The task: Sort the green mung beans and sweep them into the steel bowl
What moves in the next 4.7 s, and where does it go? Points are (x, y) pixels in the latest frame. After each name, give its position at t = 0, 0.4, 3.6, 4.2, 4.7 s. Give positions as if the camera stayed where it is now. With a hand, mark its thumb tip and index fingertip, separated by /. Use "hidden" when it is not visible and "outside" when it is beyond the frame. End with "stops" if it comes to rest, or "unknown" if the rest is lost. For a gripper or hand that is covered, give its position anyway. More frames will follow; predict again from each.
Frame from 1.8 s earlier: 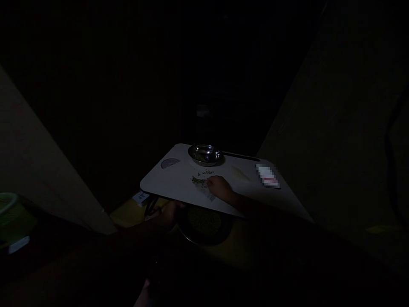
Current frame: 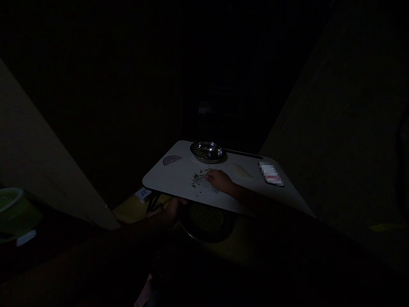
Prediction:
clear plastic scraper: (208, 183) (200, 181) (209, 189) (208, 187) (207, 186)
right hand: (207, 177)/(207, 180) (199, 175)/(198, 176) (210, 183)/(209, 186) (208, 182)/(207, 185) (205, 179)/(205, 182)

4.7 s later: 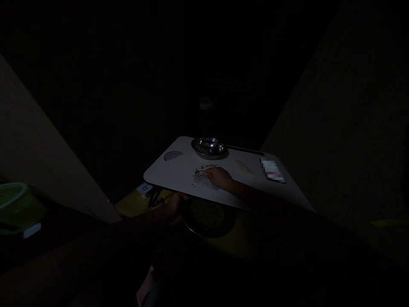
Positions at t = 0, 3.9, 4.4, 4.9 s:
clear plastic scraper: (207, 182) (227, 182) (238, 188) (232, 193)
right hand: (206, 174)/(206, 177) (229, 176)/(228, 178) (242, 181)/(242, 185) (238, 188)/(234, 191)

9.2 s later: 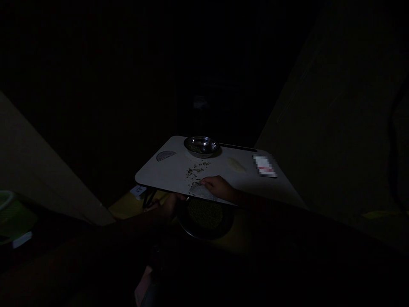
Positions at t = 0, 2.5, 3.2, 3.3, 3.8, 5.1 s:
clear plastic scraper: (202, 189) (205, 183) (205, 181) (203, 183) (203, 183) (198, 189)
right hand: (204, 184)/(201, 185) (206, 177)/(204, 180) (204, 176)/(201, 176) (204, 178)/(202, 178) (203, 177)/(201, 178) (200, 182)/(197, 183)

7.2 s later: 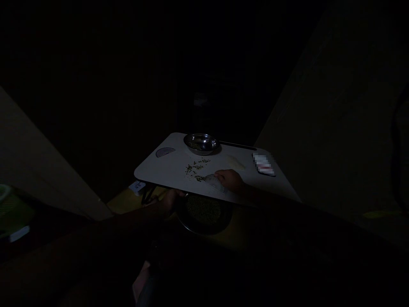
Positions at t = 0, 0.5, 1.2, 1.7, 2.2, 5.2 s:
clear plastic scraper: (215, 182) (207, 178) (213, 180) (212, 184) (214, 181) (206, 184)
right hand: (216, 175)/(214, 177) (210, 172)/(208, 174) (215, 174)/(214, 176) (214, 178)/(212, 179) (217, 175)/(215, 177) (208, 178)/(205, 179)

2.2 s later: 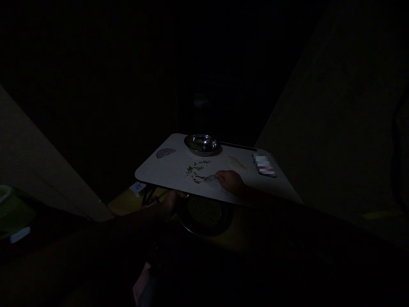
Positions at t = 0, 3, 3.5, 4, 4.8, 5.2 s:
clear plastic scraper: (215, 182) (206, 185) (207, 183) (208, 181) (207, 177) (205, 176)
right hand: (218, 176)/(216, 178) (209, 179)/(206, 180) (211, 177)/(208, 177) (212, 176)/(210, 176) (211, 174)/(209, 174) (209, 173)/(206, 173)

